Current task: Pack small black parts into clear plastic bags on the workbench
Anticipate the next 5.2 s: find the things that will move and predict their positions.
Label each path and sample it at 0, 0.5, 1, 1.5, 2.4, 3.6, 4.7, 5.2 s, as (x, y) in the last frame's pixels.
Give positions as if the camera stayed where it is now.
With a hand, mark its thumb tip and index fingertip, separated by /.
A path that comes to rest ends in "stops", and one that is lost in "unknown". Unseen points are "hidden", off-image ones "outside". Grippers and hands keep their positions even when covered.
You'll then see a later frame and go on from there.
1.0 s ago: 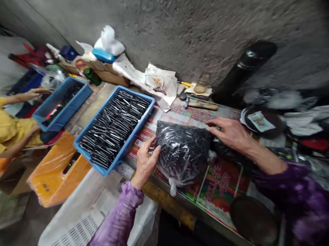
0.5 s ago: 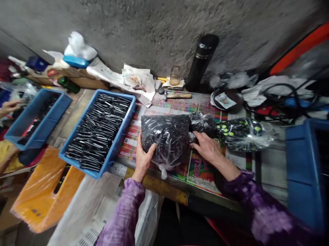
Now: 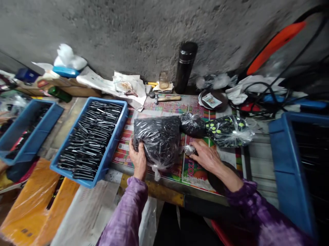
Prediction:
large knotted bag of black parts: (158, 141) (158, 133) (163, 125) stops
small knotted bag of dark parts: (193, 125) (191, 126) (195, 132) stops
small clear bag for metal rivets: (189, 150) (190, 150) (190, 150) (188, 149) (192, 160) (193, 167) (194, 176) (193, 173)
left hand: (140, 141)/(133, 136) (141, 131)/(135, 128) (146, 128)/(136, 123) (181, 151)/(185, 143) (187, 160)/(191, 161) (188, 169)/(187, 170) (190, 160)/(189, 165) (187, 168)/(191, 166)
right hand: (192, 151)/(190, 143) (195, 126)/(193, 121) (201, 139)/(200, 130) (189, 151)/(188, 146) (193, 158)/(192, 160) (200, 151)/(203, 154) (191, 167)/(189, 169) (195, 165)/(195, 165)

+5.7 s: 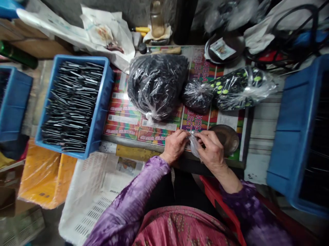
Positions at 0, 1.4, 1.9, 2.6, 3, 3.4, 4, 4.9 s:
small clear bag for metal rivets: (193, 143) (200, 136) (200, 135) (201, 135) (199, 137) (200, 134) (203, 134) (192, 136)
left hand: (187, 138)/(190, 136) (192, 131)/(192, 131) (188, 129)/(189, 128) (188, 130)/(191, 131) (189, 134)/(195, 130) (191, 131)/(192, 131) (196, 126)/(192, 130) (195, 130)/(186, 120)
right hand: (197, 140)/(193, 136) (201, 133)/(197, 133) (205, 135)/(204, 136) (206, 132)/(202, 133) (205, 132)/(198, 132) (207, 133)/(204, 134) (218, 130)/(211, 131) (199, 133)/(195, 138)

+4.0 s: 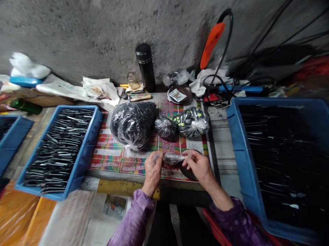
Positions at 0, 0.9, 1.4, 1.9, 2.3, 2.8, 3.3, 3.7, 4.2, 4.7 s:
small clear bag for metal rivets: (173, 160) (164, 163) (172, 167) (183, 173) (188, 170) (186, 167) (188, 165) (188, 163) (191, 163) (195, 162)
left hand: (164, 153)/(164, 157) (163, 157)/(159, 149) (162, 162)/(169, 161) (170, 167)/(170, 165) (176, 164)/(175, 163) (179, 162)/(176, 160) (185, 164)/(180, 161) (182, 162)/(178, 158) (184, 167)/(180, 167) (189, 165)/(182, 171)
right hand: (183, 155)/(181, 156) (169, 159)/(168, 165) (174, 165)/(173, 168) (190, 159)/(190, 161) (201, 162)/(199, 161) (195, 174)/(195, 175) (194, 175)/(194, 179) (196, 174)/(196, 178) (200, 172)/(201, 176) (206, 170)/(206, 173)

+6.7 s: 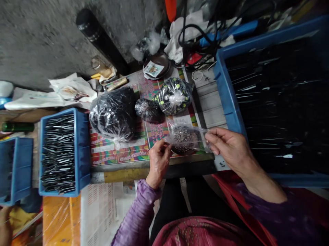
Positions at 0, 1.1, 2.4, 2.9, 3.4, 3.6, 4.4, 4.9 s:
small clear bag for metal rivets: (186, 139) (222, 120) (202, 86) (201, 80) stops
crumpled clear bag with a few black and green parts: (147, 46) (147, 46) (147, 46) (147, 46) (141, 49) (150, 45) (143, 74) (152, 110)
left hand: (172, 145)/(171, 149) (173, 143)/(174, 137) (171, 138)/(171, 136) (167, 141)/(168, 138) (153, 145)/(156, 139) (152, 145)/(156, 140) (148, 132)/(149, 126) (152, 122)/(147, 111)
right hand: (203, 133)/(204, 140) (241, 124)/(240, 128) (203, 97)/(202, 92) (199, 93)/(199, 86) (142, 64)/(143, 57) (137, 62)/(140, 53) (144, 59)/(149, 56) (162, 95)/(166, 95)

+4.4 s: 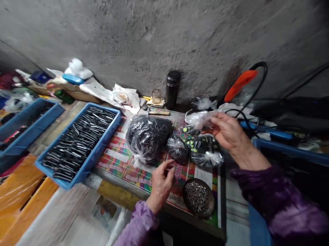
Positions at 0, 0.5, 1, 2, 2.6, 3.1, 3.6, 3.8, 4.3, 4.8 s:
crumpled clear bag with a few black and green parts: (198, 125) (197, 158) (197, 183) (191, 209) (184, 218) (183, 225) (191, 224) outside outside outside
left hand: (172, 168)/(174, 161) (196, 169)/(184, 151) (192, 191)/(185, 177) (193, 207)/(186, 193) (178, 208)/(180, 190) (176, 207)/(173, 195) (174, 227)/(176, 212) outside/(176, 229) outside outside/(162, 238)
right hand: (206, 118)/(209, 117) (213, 153)/(211, 151) (194, 187)/(195, 178) (199, 205)/(193, 200) (192, 217)/(189, 210) (193, 213)/(186, 209) (203, 226)/(198, 216) (192, 244)/(188, 236) outside/(188, 244) outside/(164, 245)

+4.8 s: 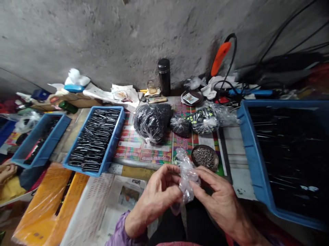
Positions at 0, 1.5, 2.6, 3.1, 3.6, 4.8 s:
crumpled clear bag with a few black and green parts: (185, 178) (187, 179) (189, 157) (188, 159) (189, 162) (186, 151)
left hand: (187, 186)/(183, 175) (177, 176)/(173, 184) (182, 151)/(175, 146) (182, 153)/(178, 147) (182, 154)/(181, 149) (173, 139)/(176, 153)
right hand: (191, 177)/(185, 176) (196, 163)/(196, 165) (196, 153)/(194, 152) (202, 155)/(199, 149) (187, 170)/(183, 171) (193, 140)/(191, 142)

